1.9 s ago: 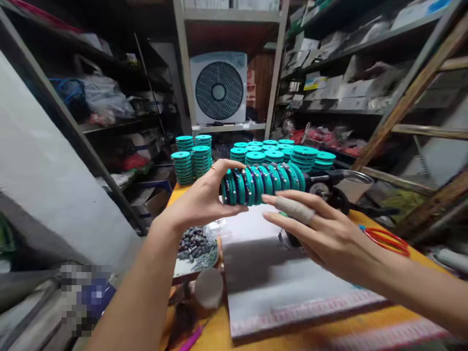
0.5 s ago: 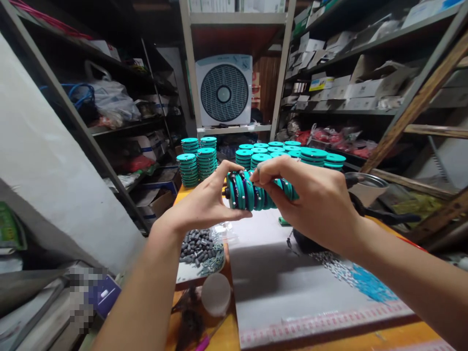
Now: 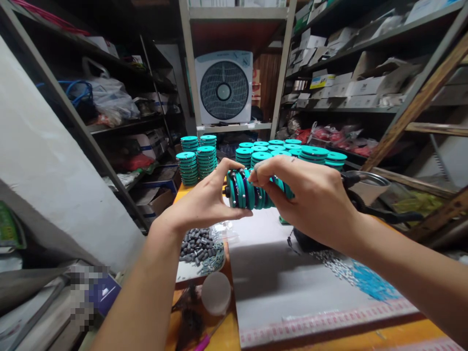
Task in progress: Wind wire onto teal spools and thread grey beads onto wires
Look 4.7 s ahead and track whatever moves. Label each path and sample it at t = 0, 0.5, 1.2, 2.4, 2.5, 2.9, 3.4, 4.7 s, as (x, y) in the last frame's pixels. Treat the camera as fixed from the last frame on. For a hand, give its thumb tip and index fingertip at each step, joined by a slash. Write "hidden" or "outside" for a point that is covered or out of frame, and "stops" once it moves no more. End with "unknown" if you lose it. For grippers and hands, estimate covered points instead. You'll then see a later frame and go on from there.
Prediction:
left hand: (250, 213)/(246, 176) (250, 213)/(246, 176) (250, 213)/(245, 175) (248, 217)/(243, 170) (246, 214)/(241, 170) (247, 213)/(239, 175) (245, 213)/(237, 179) (245, 216)/(236, 180)
right hand: (264, 174)/(258, 189) (264, 178)/(256, 193) (268, 189)/(253, 205) (320, 251)/(317, 259) (323, 248)/(319, 259) (291, 204)/(287, 216) (250, 178)/(247, 190) (250, 214)/(243, 219)

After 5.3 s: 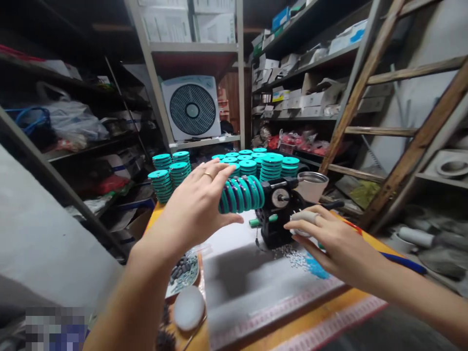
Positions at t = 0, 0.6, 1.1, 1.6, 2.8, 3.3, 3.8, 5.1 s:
left hand: (239, 221)/(231, 169) (252, 208)/(241, 178) stops
right hand: (298, 236)/(285, 235) (276, 257)/(277, 259) (280, 209)/(277, 214) (266, 184)/(262, 192) (267, 198)/(259, 209) (284, 212)/(267, 207) (258, 196)/(253, 202) (257, 197)/(260, 202)

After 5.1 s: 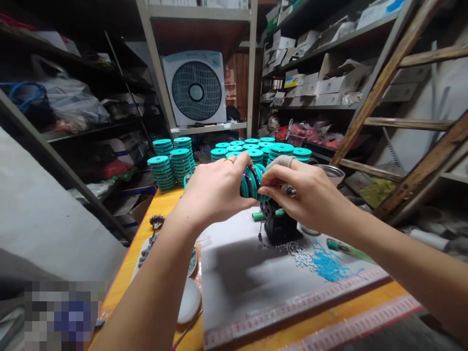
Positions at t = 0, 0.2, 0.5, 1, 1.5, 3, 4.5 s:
right hand: (262, 187)/(265, 192) (263, 186)/(262, 191) (264, 188)/(261, 189) (268, 182)/(264, 188) (269, 185)/(267, 192) (273, 182)/(271, 194) (268, 183)/(250, 179)

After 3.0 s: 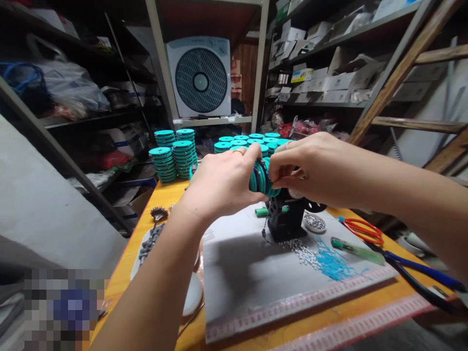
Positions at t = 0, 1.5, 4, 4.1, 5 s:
left hand: (263, 193)/(255, 166) (265, 189)/(255, 163) (268, 206)/(259, 167) (269, 195)/(260, 158) (261, 189)/(254, 158)
right hand: (283, 176)/(281, 187) (278, 176)/(258, 172) unknown

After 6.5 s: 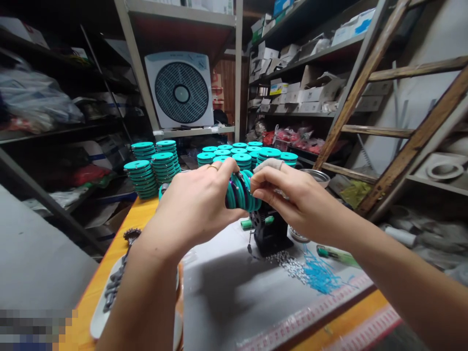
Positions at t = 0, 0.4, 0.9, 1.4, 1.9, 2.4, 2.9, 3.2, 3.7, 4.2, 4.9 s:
row of teal spools wound with wire: (212, 193) (213, 194) (214, 195) (213, 194) (212, 194) (213, 199) (211, 197) (210, 199) (215, 200) (215, 201) (207, 201)
left hand: (239, 206)/(234, 175) (240, 207)/(234, 176) (241, 207)/(235, 177) (239, 206)/(235, 176) (241, 206)/(235, 173) (239, 190)/(237, 159) (247, 177)/(232, 179) (240, 151)/(230, 181) (249, 129)/(241, 168) (247, 162)/(252, 163) (243, 218)/(255, 176)
right hand: (256, 189)/(255, 198) (258, 191)/(253, 200) (259, 192)/(253, 202) (264, 201)/(247, 205) (285, 229)/(266, 212) (272, 258)/(269, 262) (272, 260)/(269, 264) (274, 259)/(270, 266) (279, 270)/(265, 279) (276, 274)/(263, 271) (280, 271)/(276, 282)

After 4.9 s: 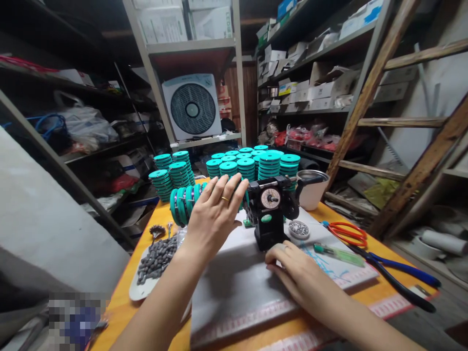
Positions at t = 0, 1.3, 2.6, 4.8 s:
row of teal spools wound with wire: (209, 202) (210, 196) (212, 199) (201, 208)
left hand: (239, 216)/(247, 181) (243, 206)/(236, 177) (241, 209)/(237, 178) (162, 194)/(164, 198)
right hand: (273, 261)/(269, 270) (248, 181)/(247, 184) (252, 192)/(243, 196) (294, 203)/(287, 208)

